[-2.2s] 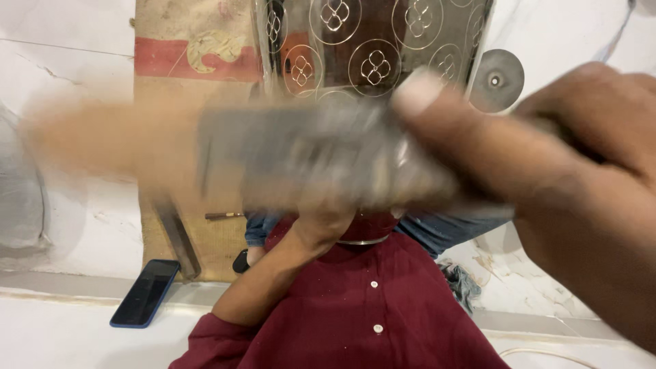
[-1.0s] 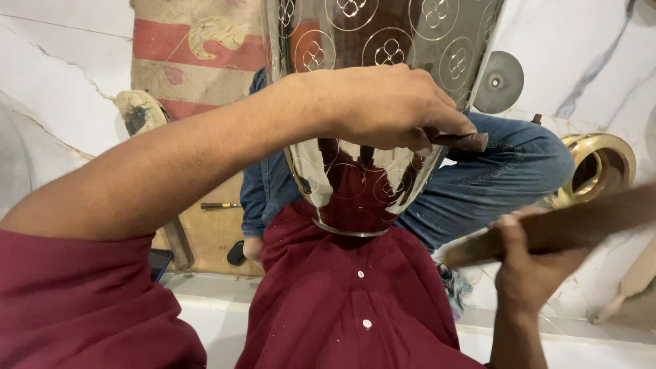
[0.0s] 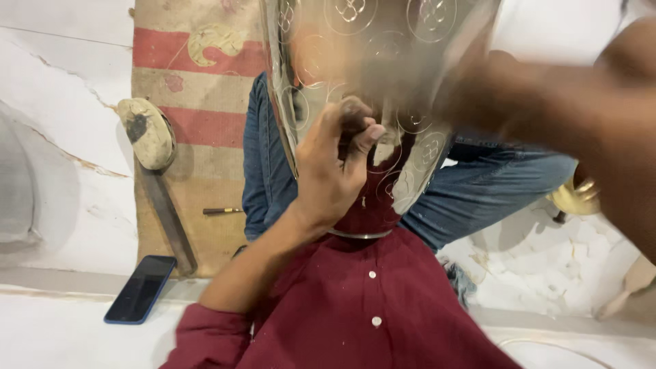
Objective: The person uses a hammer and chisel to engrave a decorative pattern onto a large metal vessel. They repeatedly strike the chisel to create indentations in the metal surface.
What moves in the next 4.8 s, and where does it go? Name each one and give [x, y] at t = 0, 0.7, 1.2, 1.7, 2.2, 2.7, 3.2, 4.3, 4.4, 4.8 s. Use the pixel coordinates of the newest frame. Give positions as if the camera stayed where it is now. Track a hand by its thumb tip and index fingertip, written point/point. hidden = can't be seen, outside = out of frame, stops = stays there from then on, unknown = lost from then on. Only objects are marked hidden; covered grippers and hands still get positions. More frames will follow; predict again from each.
wooden striking stick: [502, 92] [531, 67] [448, 75] [592, 123] [512, 181] [578, 207] [545, 175] [546, 81] [508, 71] [495, 92]
small metal chisel: [352, 121] [333, 132] [337, 125] [418, 111] [445, 136] [443, 132] [432, 132] [343, 133] [337, 133] [353, 125]
left hand: [380, 124]/[364, 106] [363, 125]/[341, 114] [366, 123]/[353, 117] [414, 136]/[432, 96] [427, 139]/[455, 126] [416, 151]/[460, 123] [415, 151]/[448, 120] [373, 132]/[352, 114] [370, 131]/[350, 115] [378, 132]/[365, 118]
right hand: [491, 126]/[496, 89] [509, 104]/[482, 53] [460, 112]/[455, 58] [533, 165]/[551, 136] [497, 218]/[542, 194] [520, 203]/[573, 177] [534, 205]/[581, 178] [507, 71]/[505, 42] [499, 80]/[501, 45] [504, 119]/[509, 78]

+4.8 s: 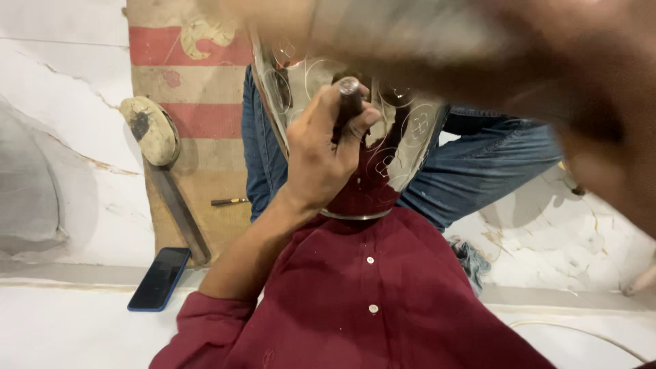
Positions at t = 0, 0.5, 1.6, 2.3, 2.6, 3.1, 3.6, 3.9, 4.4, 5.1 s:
wooden striking stick: [492, 56] [548, 106] [512, 166] [601, 171] [588, 88] [503, 61] [475, 104] [529, 30] [467, 64] [514, 105]
small metal chisel: [346, 106] [398, 98] [454, 65] [452, 107] [424, 81] [347, 112] [316, 154] [333, 119] [326, 119] [404, 98]
left hand: [373, 111]/[358, 97] [400, 122]/[406, 87] [438, 104]/[478, 51] [423, 123]/[476, 91] [418, 105]/[440, 58] [376, 107]/[359, 86] [344, 123]/[325, 113] [367, 111]/[338, 92] [349, 108]/[329, 92] [405, 115]/[426, 76]
right hand: [503, 85]/[508, 39] [557, 145]/[579, 107] [472, 198]/[532, 162] [518, 179]/[576, 152] [564, 137]/[607, 96] [471, 70]/outside [484, 119]/[392, 63] [583, 70]/outside [497, 106]/[434, 50] [554, 152]/[557, 96]

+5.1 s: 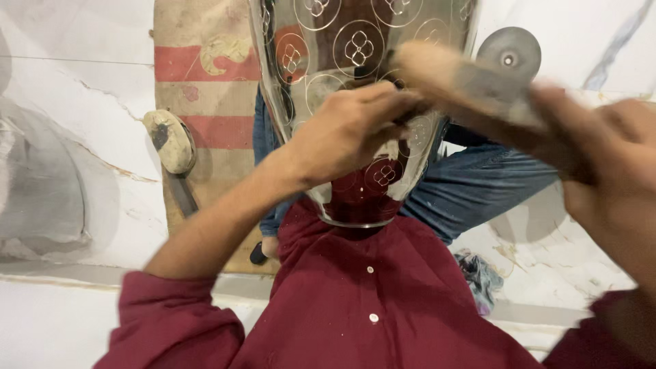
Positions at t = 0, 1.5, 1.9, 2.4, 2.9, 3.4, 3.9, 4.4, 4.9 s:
wooden striking stick: [523, 118] [464, 138] [463, 135] [466, 131] [491, 162] [581, 186] [463, 158] [527, 145] [480, 181]
small metal chisel: [408, 111] [262, 82] [251, 81] [245, 68] [405, 131] [420, 146] [340, 173] [377, 145] [427, 133]
large engraved metal vase: [361, 74] [365, 52] [367, 51] [371, 40] [359, 48] stops
left hand: [409, 128]/[428, 90] [241, 60]/[257, 56] [238, 59]/[240, 53] [242, 46]/[236, 40] [402, 158]/[425, 116] [395, 162]/[435, 136] [360, 155]/[348, 147] [387, 154]/[391, 135] [410, 153]/[452, 122]
right hand: [566, 166]/[567, 109] [443, 144]/[461, 113] [447, 141]/[456, 111] [451, 136]/[462, 108] [477, 199]/[519, 149] [532, 198]/[560, 183] [500, 182]/[407, 143] [557, 185]/[517, 120] [468, 215]/[500, 163]

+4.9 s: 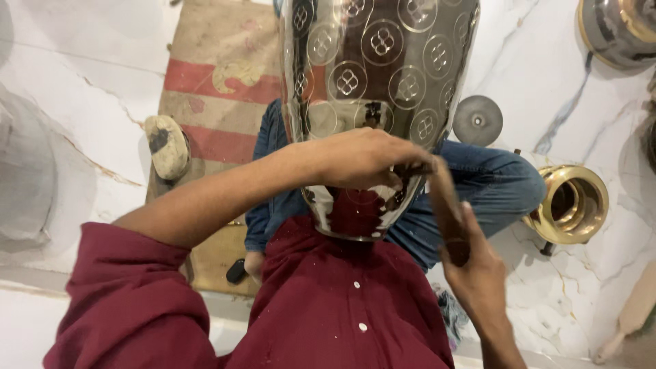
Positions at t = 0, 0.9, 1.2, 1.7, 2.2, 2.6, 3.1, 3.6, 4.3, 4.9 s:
wooden striking stick: [451, 220] [525, 214] [522, 143] [431, 160] [496, 146] [470, 171] [497, 173] [518, 234] [507, 213] [488, 208]
small metal chisel: [412, 169] [415, 168] [381, 155] [342, 196] [332, 175] [328, 185] [365, 166] [409, 183] [406, 180] [397, 178]
left hand: [396, 185]/[434, 162] [401, 184]/[432, 161] [384, 168]/[391, 142] [364, 175]/[353, 161] [356, 169]/[338, 161] [345, 172]/[330, 156] [379, 172]/[383, 148] [387, 191]/[420, 175] [382, 190]/[423, 168] [384, 191]/[411, 168]
right hand: [440, 252]/[469, 206] [490, 232]/[510, 196] [527, 188]/[546, 112] [485, 188]/[398, 146] [483, 152]/[399, 125] [442, 173]/[360, 131] [523, 206]/[475, 161] [472, 240]/[495, 236] [476, 234]/[511, 208] [490, 235]/[507, 196]

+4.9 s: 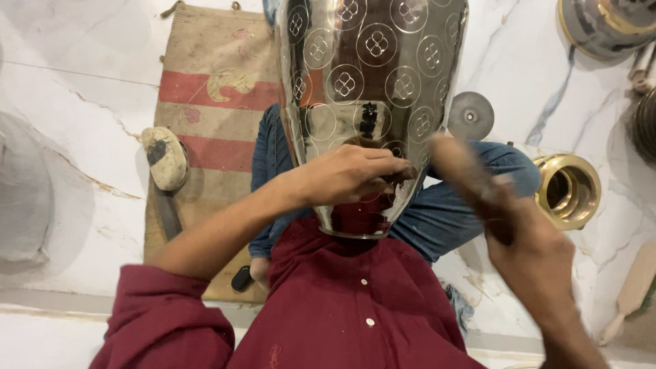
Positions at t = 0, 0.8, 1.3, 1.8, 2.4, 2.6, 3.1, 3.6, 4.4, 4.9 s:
wooden striking stick: [487, 200] [439, 197] [502, 160] [451, 173] [475, 217] [471, 223] [492, 228] [533, 227] [516, 131] [446, 163]
small metal chisel: [398, 175] [358, 178] [335, 180] [335, 186] [405, 184] [415, 198] [423, 152] [419, 185] [378, 157] [343, 202]
left hand: [385, 189]/[411, 165] [349, 192]/[351, 182] [357, 176]/[342, 162] [357, 178]/[350, 173] [391, 197]/[422, 180] [393, 208]/[428, 196] [412, 184]/[445, 160] [393, 197]/[439, 186] [382, 173]/[388, 148] [361, 185]/[349, 173]
right hand: [491, 227]/[505, 187] [457, 199]/[376, 186] [485, 167]/[425, 137] [470, 205]/[424, 142] [475, 230]/[487, 200] [472, 234]/[489, 210] [454, 230]/[475, 223] [482, 229]/[515, 219] [513, 169]/[534, 84] [470, 187]/[384, 153]

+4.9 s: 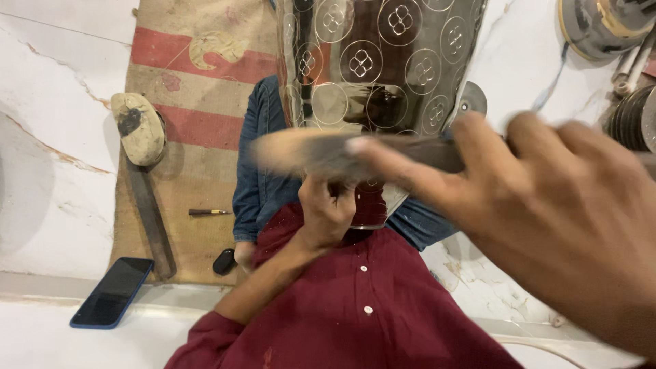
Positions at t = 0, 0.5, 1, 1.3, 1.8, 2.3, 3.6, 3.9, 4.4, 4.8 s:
wooden striking stick: [451, 156] [485, 150] [490, 164] [460, 162] [520, 157] [476, 216] [394, 220] [396, 235] hidden hidden
small metal chisel: [334, 188] [328, 172] [314, 179] [322, 165] [376, 155] [395, 177] hidden hidden [227, 107] [243, 115]
large engraved metal vase: [377, 72] [377, 72] [377, 72] [377, 72] [377, 72] [377, 72] [377, 72] [377, 72] [378, 83] [366, 109]
left hand: [354, 171]/[342, 158] [352, 167]/[334, 158] [332, 163]/[314, 146] [342, 160]/[339, 151] [372, 171]/[386, 146] [378, 191]/[406, 176] [397, 288]/[408, 286] [397, 239]/[400, 239] [234, 92]/[247, 97] [249, 96]/[259, 102]
right hand: [472, 182]/[388, 141] [493, 162]/[443, 117] [441, 160]/[361, 124] [466, 169]/[407, 119] [480, 188]/[556, 138] [442, 227]/[473, 212] [391, 242]/[401, 200] [394, 240]/[398, 205] unknown

